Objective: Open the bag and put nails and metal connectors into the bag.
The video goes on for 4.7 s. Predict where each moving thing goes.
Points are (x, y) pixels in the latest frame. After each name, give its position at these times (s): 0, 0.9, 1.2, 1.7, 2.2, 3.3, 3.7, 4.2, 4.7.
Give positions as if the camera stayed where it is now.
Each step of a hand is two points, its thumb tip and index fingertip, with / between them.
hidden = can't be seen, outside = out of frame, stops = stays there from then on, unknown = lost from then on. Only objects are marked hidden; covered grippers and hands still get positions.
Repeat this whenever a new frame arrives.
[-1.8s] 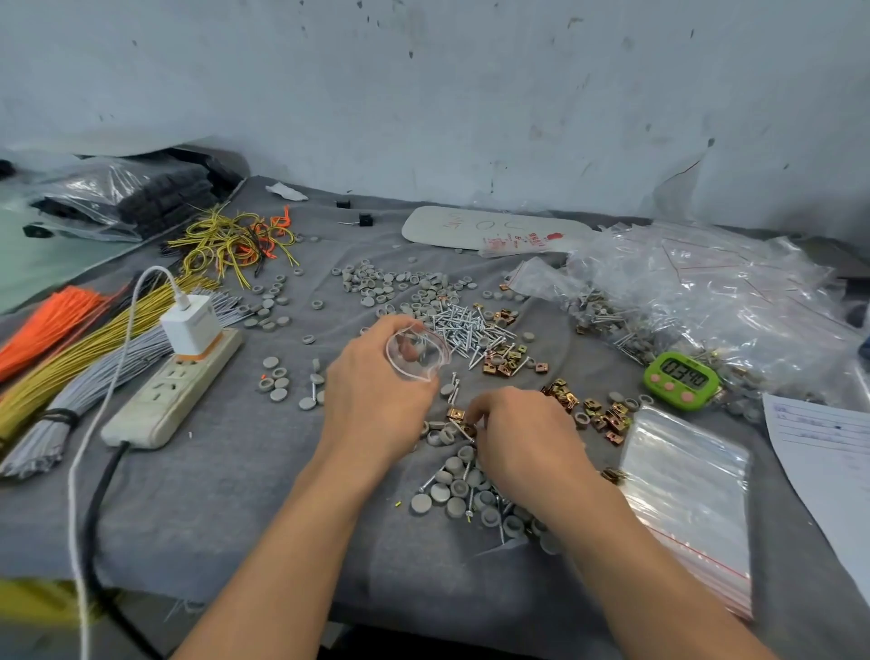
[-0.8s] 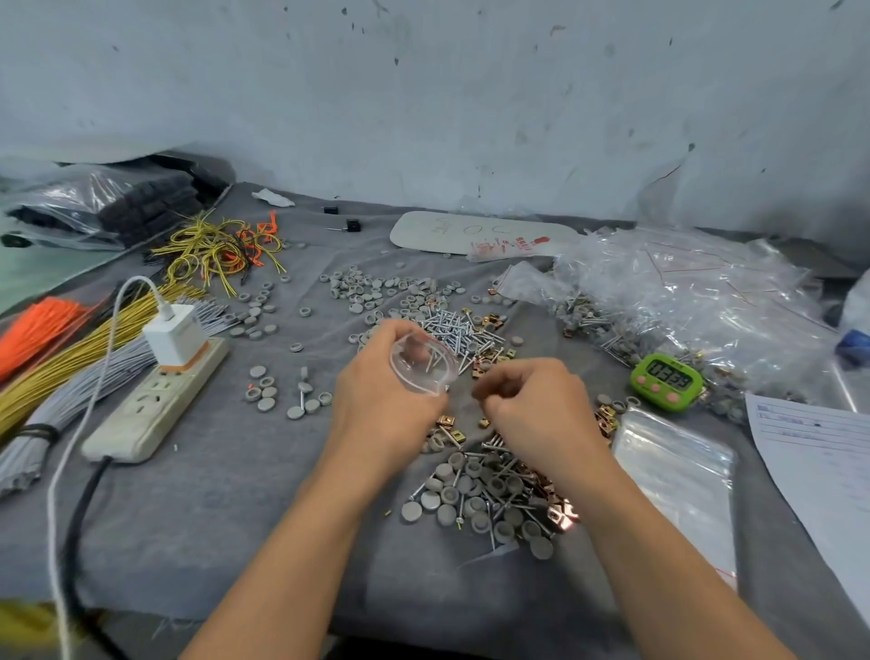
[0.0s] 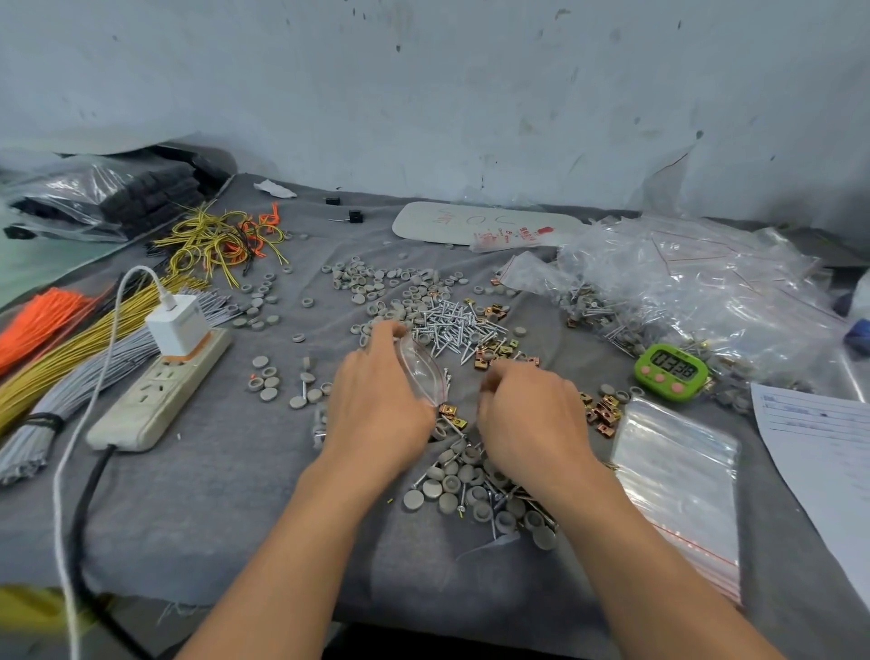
small clear zip bag with nails: (420, 373) (431, 376) (437, 364) (394, 360) (432, 376) (440, 381) (440, 379) (379, 417) (379, 417)
left hand: (425, 385)/(404, 328) (453, 418)/(469, 342) (446, 408)/(465, 323) (411, 356)/(401, 327) (419, 398)/(418, 333) (412, 403)/(426, 338) (415, 404)/(427, 337) (495, 394)/(507, 353) (503, 380)/(516, 370)
right hand: (489, 392)/(478, 390) (424, 382)/(442, 424) (421, 381)/(411, 370) (553, 359)/(526, 344) (558, 416)/(521, 401) (508, 396)/(493, 368) (500, 375)/(494, 364) (490, 388)/(475, 387) (504, 400)/(495, 400)

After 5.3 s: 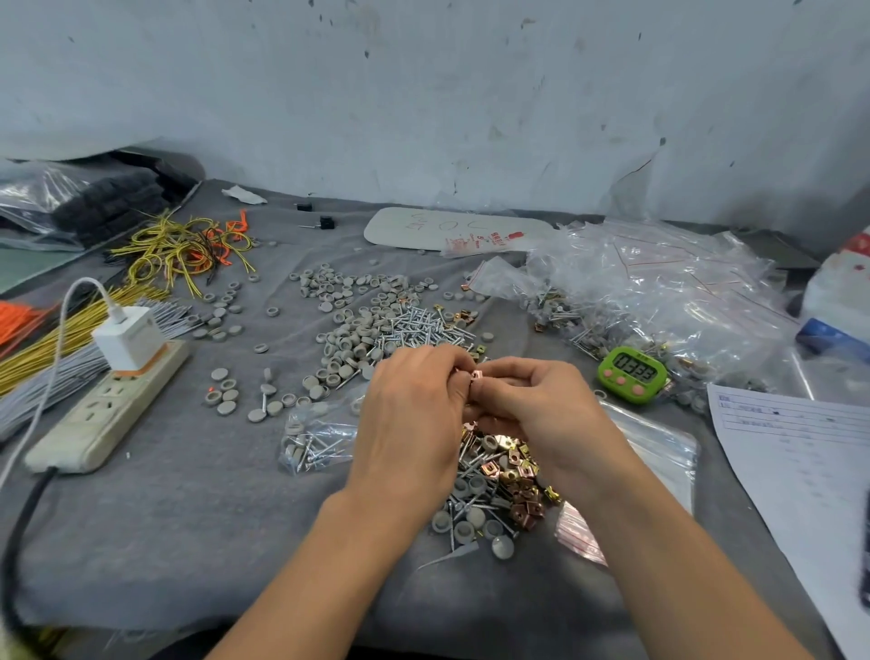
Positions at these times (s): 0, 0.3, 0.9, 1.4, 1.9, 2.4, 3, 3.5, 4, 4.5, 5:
copper-colored metal connector: (476, 377) (464, 385) (454, 369) (463, 381) (459, 409) (448, 394) (457, 404) (455, 397) (456, 414) (457, 427) (450, 391)
copper-colored metal connector: hidden hidden hidden hidden hidden hidden hidden hidden hidden (449, 426) (444, 387)
left hand: (460, 369)/(469, 369) (453, 371)/(467, 380) (438, 360)/(451, 363) (454, 385)/(488, 367) (464, 429)/(465, 402) (432, 413)/(444, 400) (452, 423)/(454, 414) (462, 411)/(454, 401) (455, 428)/(450, 418) (433, 441)/(446, 433) (447, 401)/(442, 391)
right hand: (464, 389)/(464, 382) (459, 398)/(456, 397) (450, 377)/(453, 381) (464, 397)/(454, 392) (458, 402)/(454, 425) (448, 417)/(441, 393) (446, 428)/(452, 408) (444, 419)/(455, 404) (446, 437)/(448, 418) (456, 451)/(453, 424) (450, 409)/(452, 394)

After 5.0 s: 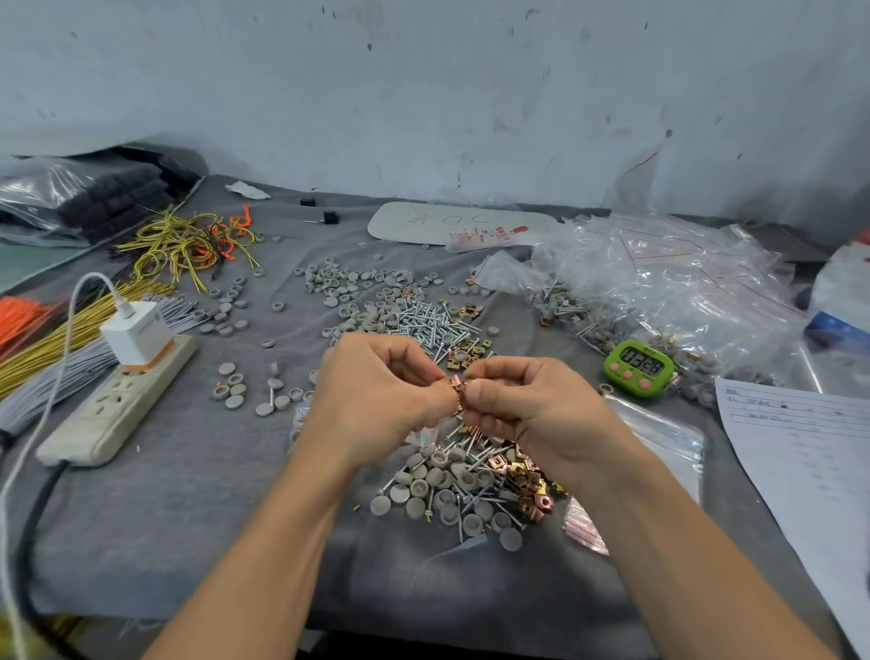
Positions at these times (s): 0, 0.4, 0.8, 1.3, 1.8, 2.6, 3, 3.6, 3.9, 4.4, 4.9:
small clear zip bag with nails: (302, 420) (302, 420) (302, 420) (302, 420) (412, 408) (338, 346) (326, 345) (361, 363) (321, 337) (383, 385) (382, 382)
copper-colored metal connector: (453, 381) (434, 369) (441, 373) hidden hidden hidden hidden hidden hidden hidden hidden
left hand: (455, 395)/(450, 385) (429, 384)/(432, 371) (457, 383)/(440, 379) (408, 367)/(407, 351) (417, 453)/(437, 341) (383, 350)/(364, 309) (362, 335)/(344, 296) (398, 368)/(389, 334) (343, 319)/(336, 303) (394, 409)/(393, 355) (403, 408)/(406, 346)
right hand: (459, 402)/(460, 388) (449, 404)/(454, 389) (466, 384)/(461, 384) (486, 383)/(479, 378) (471, 380)/(471, 368) (438, 407)/(430, 404) (453, 409)/(439, 418) (479, 418)/(461, 422) (474, 394)/(454, 397) (451, 408)/(442, 410) (405, 390)/(396, 378)

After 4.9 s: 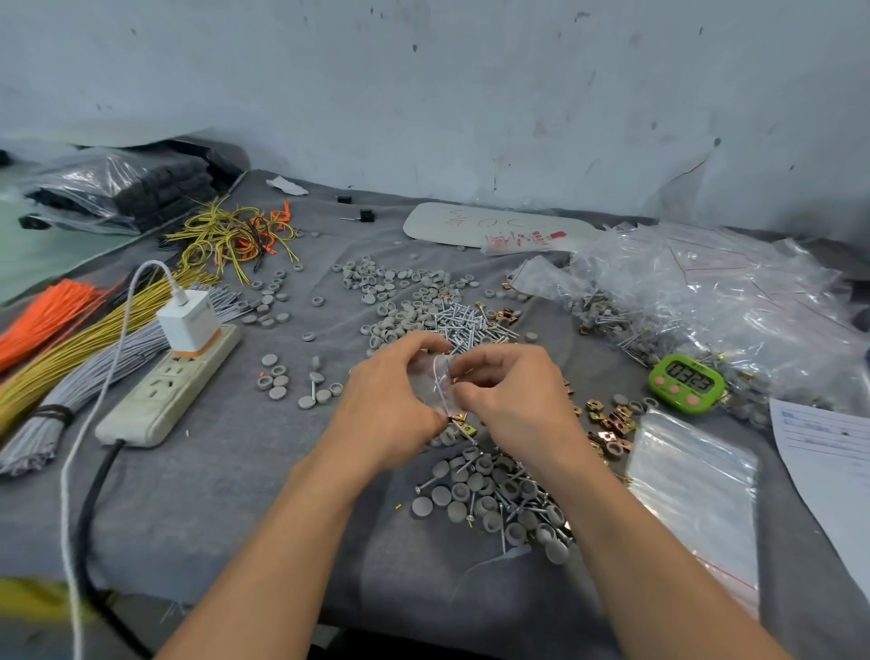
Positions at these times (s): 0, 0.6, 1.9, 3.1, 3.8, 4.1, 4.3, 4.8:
small clear zip bag with nails: (435, 382) (413, 356) (424, 363) (438, 368) (452, 375) stops
left hand: (447, 409)/(453, 347) (428, 384)/(417, 312) (441, 383)/(430, 314) (438, 393)/(444, 322) (451, 396)/(461, 327) stops
right hand: (450, 392)/(443, 379) (458, 431)/(462, 429) (502, 378)/(491, 397) (579, 430)/(560, 423) (575, 407)/(569, 404) (572, 404)/(566, 405) (558, 446)/(553, 445) (577, 394)/(561, 396)

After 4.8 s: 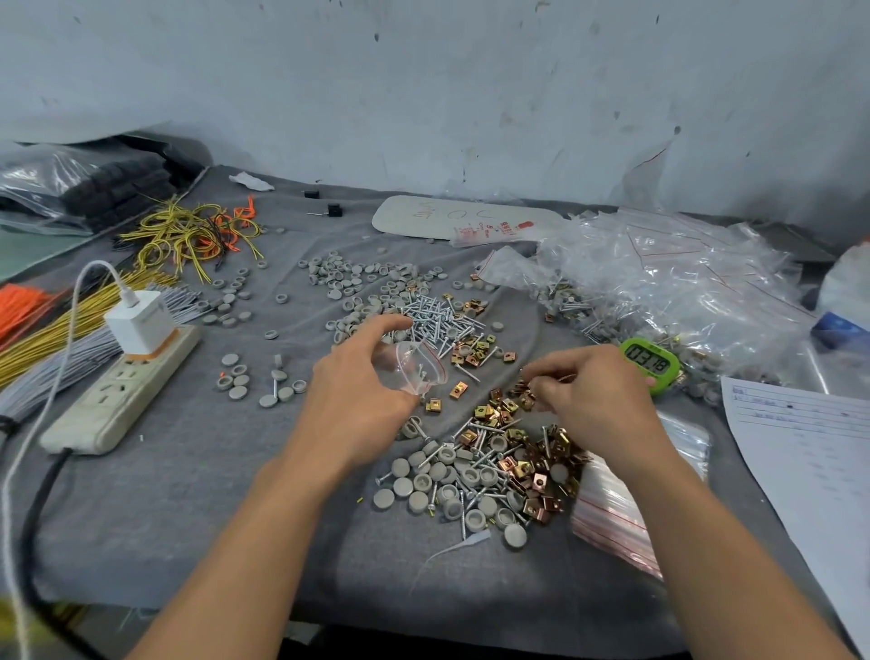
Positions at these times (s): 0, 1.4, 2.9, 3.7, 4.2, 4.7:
small clear zip bag with nails: (411, 367) (413, 370) (386, 338) (450, 361) stops
brass-colored metal connector: hidden hidden hidden hidden (536, 420) (529, 371)
left hand: (413, 388)/(418, 320) (416, 386)/(421, 322) (407, 346)/(388, 285) (445, 394)/(438, 320) (440, 395)/(434, 323) (454, 388)/(436, 318)
right hand: (536, 380)/(519, 383) (541, 408)/(535, 409) (540, 412)/(531, 411) (526, 435)/(542, 434) (524, 439)/(523, 425) (530, 378)/(515, 356)

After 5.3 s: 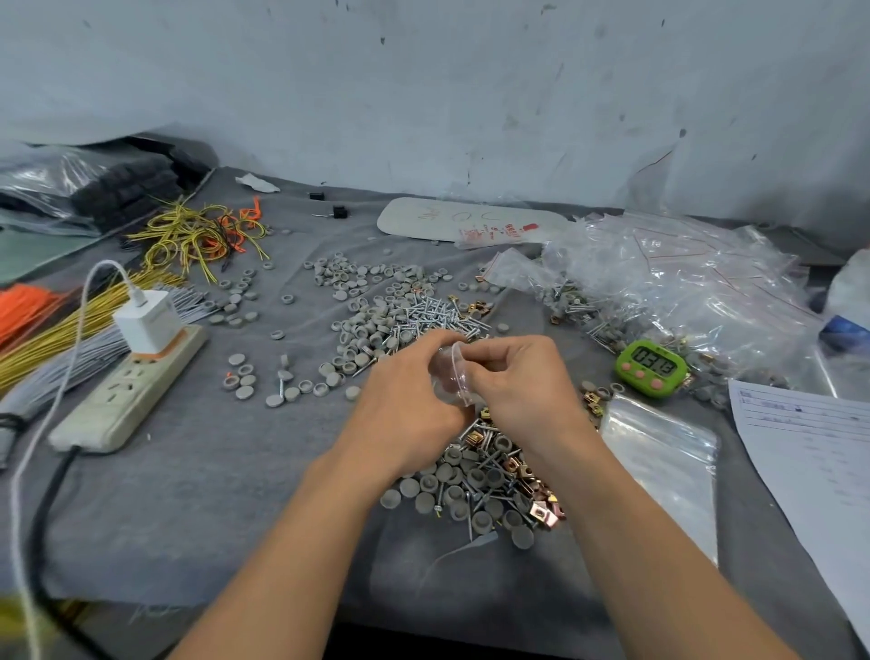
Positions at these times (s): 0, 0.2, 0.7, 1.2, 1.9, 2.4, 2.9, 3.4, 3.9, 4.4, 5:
small clear zip bag with nails: (454, 377) (455, 376) (456, 373) (456, 373) (460, 368) (363, 316) (426, 350) (425, 350) (433, 355) (431, 367) (415, 352)
brass-colored metal connector: (514, 365) (506, 363) (486, 357) (487, 352) hidden hidden hidden hidden hidden hidden hidden
left hand: (470, 404)/(470, 344) (468, 401)/(470, 347) (477, 398)/(464, 344) (485, 390)/(466, 347) (487, 382)/(471, 342) (379, 300)/(356, 279) (443, 364)/(411, 301) (437, 368)/(411, 305) (442, 376)/(421, 306) (433, 396)/(443, 316) (423, 372)/(406, 301)
right hand: (451, 365)/(439, 359) (467, 368)/(440, 358) (488, 353)/(475, 354) (492, 336)/(488, 358) (472, 329)/(454, 338) (578, 410)/(556, 388) (572, 419)/(551, 423) (536, 399)/(519, 386) (533, 360)/(533, 358) (425, 366)/(415, 380) (504, 389)/(493, 389)

